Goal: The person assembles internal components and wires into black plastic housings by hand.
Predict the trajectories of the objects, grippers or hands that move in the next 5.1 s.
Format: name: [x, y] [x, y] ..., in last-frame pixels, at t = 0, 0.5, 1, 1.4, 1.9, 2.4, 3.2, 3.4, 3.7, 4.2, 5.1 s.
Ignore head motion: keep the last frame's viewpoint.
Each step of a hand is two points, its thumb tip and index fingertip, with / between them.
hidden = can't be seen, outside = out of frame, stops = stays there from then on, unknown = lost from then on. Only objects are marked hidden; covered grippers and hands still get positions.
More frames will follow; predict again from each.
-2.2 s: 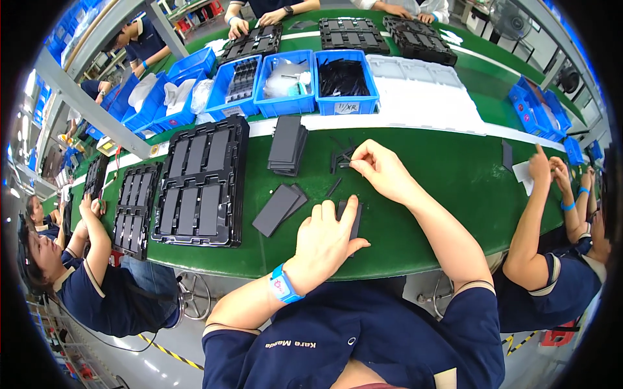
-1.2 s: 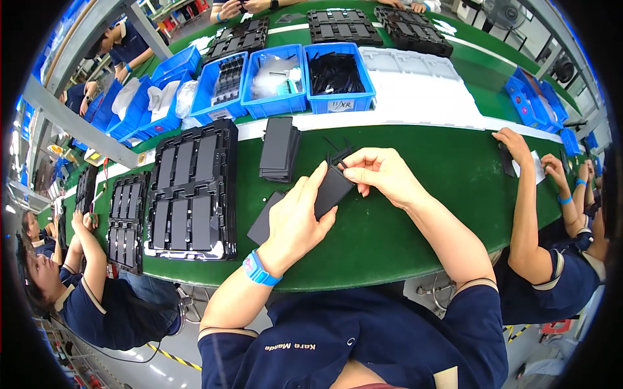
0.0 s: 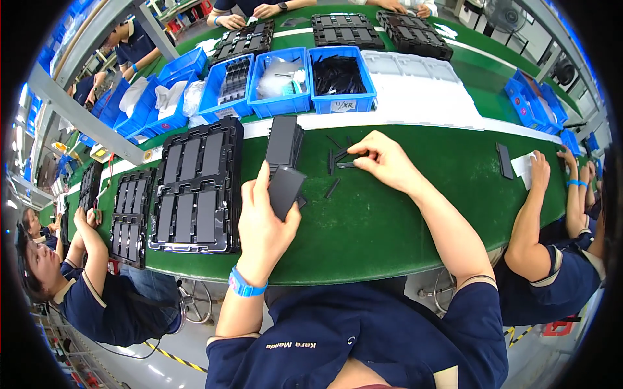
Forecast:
flat black rectangular battery: [284, 193] [276, 208] [274, 218] stops
flat black rectangular battery: hidden hidden hidden hidden hidden hidden hidden hidden hidden [376, 228] [337, 261]
thin black plastic strip: hidden [337, 173] [343, 164] [351, 147] [372, 156] [367, 159] hidden hidden hidden hidden hidden
left hand: [291, 205]/[265, 162] [285, 223]/[270, 185] [294, 226]/[277, 185] [355, 208]/[364, 187] [368, 217]/[365, 214] [368, 213]/[361, 211] [372, 212]/[362, 207] [370, 212]/[361, 206] [376, 213]/[368, 205] [380, 223]/[373, 203] [374, 248]/[366, 208]
right hand: [356, 164]/[351, 153] [345, 176]/[345, 171] [350, 165]/[345, 161] [358, 153]/[359, 147] [374, 157]/[376, 149] [370, 160]/[370, 157] [506, 134]/[509, 138] [504, 138]/[505, 142] [497, 138]/[497, 142] [419, 189]/[423, 189] [366, 162]/[370, 160]

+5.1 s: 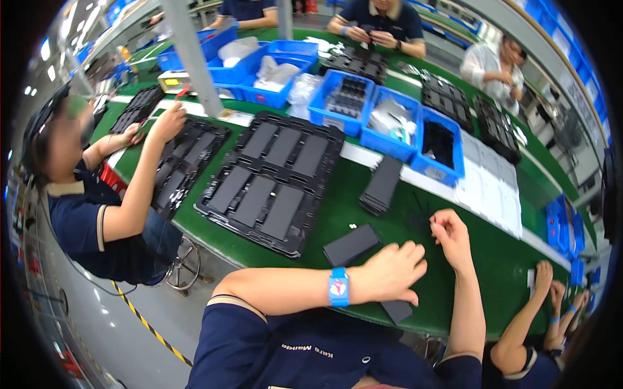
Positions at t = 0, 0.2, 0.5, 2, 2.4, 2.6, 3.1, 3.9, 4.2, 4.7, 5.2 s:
flat black rectangular battery: [394, 305] [394, 305] [404, 293] [439, 280] [431, 245] [428, 239] [434, 236] [439, 237] [440, 237] [384, 240] [388, 245]
thin black plastic strip: hidden [424, 210] [418, 215] [410, 208] [419, 214] [417, 220] [418, 222] [421, 224] [420, 224] hidden hidden
left hand: [408, 298]/[418, 262] [401, 275]/[413, 247] [381, 315]/[387, 284] [397, 283]/[424, 254] [402, 252]/[413, 217] [399, 257]/[410, 213] [391, 246]/[417, 214] [392, 247]/[420, 216] [393, 247]/[420, 216] [343, 244]/[355, 208] [372, 265]/[385, 233]
right hand: [430, 224]/[433, 223] [423, 215]/[426, 216] [418, 220]/[422, 220] [413, 214]/[413, 205] [421, 219]/[417, 213] [421, 225]/[417, 219] [419, 228]/[416, 224] [420, 230]/[417, 227] [420, 229]/[415, 226] [421, 218]/[424, 215] [421, 222]/[425, 220]

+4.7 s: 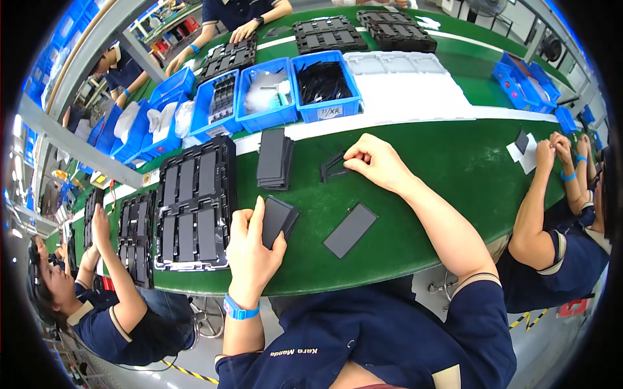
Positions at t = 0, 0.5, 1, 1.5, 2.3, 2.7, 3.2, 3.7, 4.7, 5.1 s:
flat black rectangular battery: [350, 230] [350, 230] [356, 230] [331, 196] [327, 193] [328, 194] [253, 208] [280, 223] [266, 230] [266, 230]
thin black plastic strip: [340, 159] [344, 165] [353, 156] [355, 153] [341, 176] [341, 178] hidden hidden hidden hidden
thin black plastic strip: hidden hidden hidden hidden hidden hidden hidden [342, 166] [399, 111] hidden
left hand: [277, 232]/[262, 197] [314, 238]/[302, 204] [352, 249]/[368, 195] [337, 222]/[332, 170] [324, 209]/[332, 171] [325, 210]/[332, 171] [267, 220]/[240, 188] [293, 239]/[273, 203] [352, 235]/[367, 205] [361, 224]/[363, 196]
right hand: [349, 164]/[351, 158] [353, 167]/[356, 163] [353, 161]/[355, 157] [353, 163]/[351, 158] [342, 186]/[344, 184] [342, 187]/[341, 185] [345, 174]/[342, 157] [349, 169]/[353, 165] [395, 119]/[392, 108] [488, 99]/[490, 91]

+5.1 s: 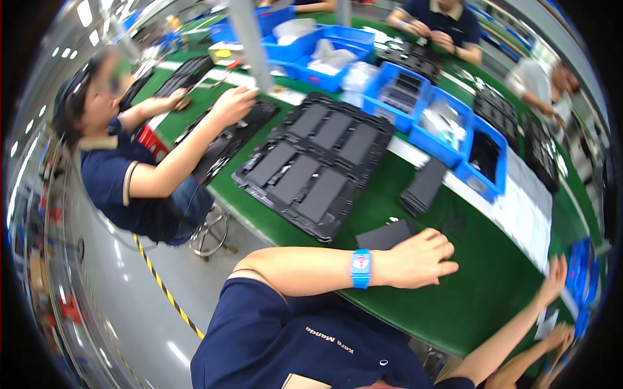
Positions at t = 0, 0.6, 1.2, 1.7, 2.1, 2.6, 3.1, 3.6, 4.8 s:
flat black rectangular battery: hidden hidden [428, 298] [434, 287] [438, 279] [459, 248] [460, 247] [459, 248] [470, 243]
thin black plastic strip: hidden hidden [453, 307] [472, 238] [482, 236] [471, 239] [455, 235] [453, 238] hidden
left hand: [433, 282]/[455, 265] [436, 290]/[444, 276] [432, 292]/[439, 273] [431, 300]/[444, 263] [422, 285]/[451, 262] [430, 263]/[459, 230] [424, 251]/[454, 223] [421, 253]/[453, 227] [432, 245]/[454, 208]
right hand: [555, 260]/[560, 255] [543, 286]/[542, 288] [457, 305]/[455, 301] [470, 241]/[472, 238] [478, 240]/[480, 236] [469, 245]/[468, 237] [458, 241]/[454, 236] [452, 243]/[449, 240] [447, 240]/[448, 234]

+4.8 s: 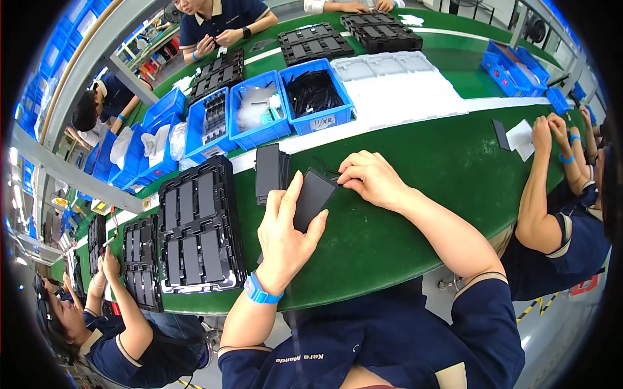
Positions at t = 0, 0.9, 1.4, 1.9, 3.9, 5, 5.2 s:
flat black rectangular battery: [311, 200] [281, 242] [281, 243] [251, 189] [264, 165] stops
small stack of black batteries: [271, 252] [271, 252] [285, 243] [255, 191] [267, 169] stops
left hand: [321, 213]/[299, 172] [288, 258]/[265, 225] [288, 259]/[261, 221] [260, 208]/[226, 167] [278, 183]/[240, 149] [279, 185]/[244, 146] [279, 185]/[246, 146]
right hand: [346, 186]/[342, 181] [354, 160]/[346, 158] [353, 161]/[349, 158] [353, 161]/[348, 158] [349, 168]/[347, 165] stops

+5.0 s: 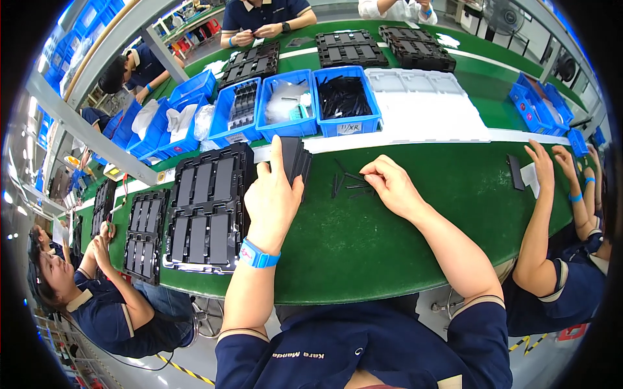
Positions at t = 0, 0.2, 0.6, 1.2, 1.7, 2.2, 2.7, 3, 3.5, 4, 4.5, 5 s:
flat black rectangular battery: [516, 172] [516, 172] [516, 172] [502, 162] [399, 245] [364, 250] [357, 246] [359, 215] [350, 208] [351, 209] [352, 209] [269, 161]
thin black plastic strip: hidden hidden hidden hidden hidden [362, 181] [365, 173] [370, 179] [360, 193] [360, 193] [361, 194] hidden
left hand: [298, 181]/[271, 137] [298, 181]/[273, 138] [288, 175]/[258, 134] [364, 259]/[372, 240] [365, 261]/[366, 231] [360, 264]/[356, 221] [345, 264]/[356, 223] [357, 243]/[352, 191] [343, 230]/[348, 186] unknown
right hand: [367, 177]/[366, 174] [371, 175]/[369, 172] [430, 131]/[429, 125] [500, 165]/[500, 164] [404, 245]/[400, 241] [369, 190]/[367, 184] [366, 179]/[365, 176] [375, 182]/[369, 179] [362, 198]/[359, 196] [363, 197]/[359, 196] [360, 198]/[357, 197] [366, 199]/[362, 184]

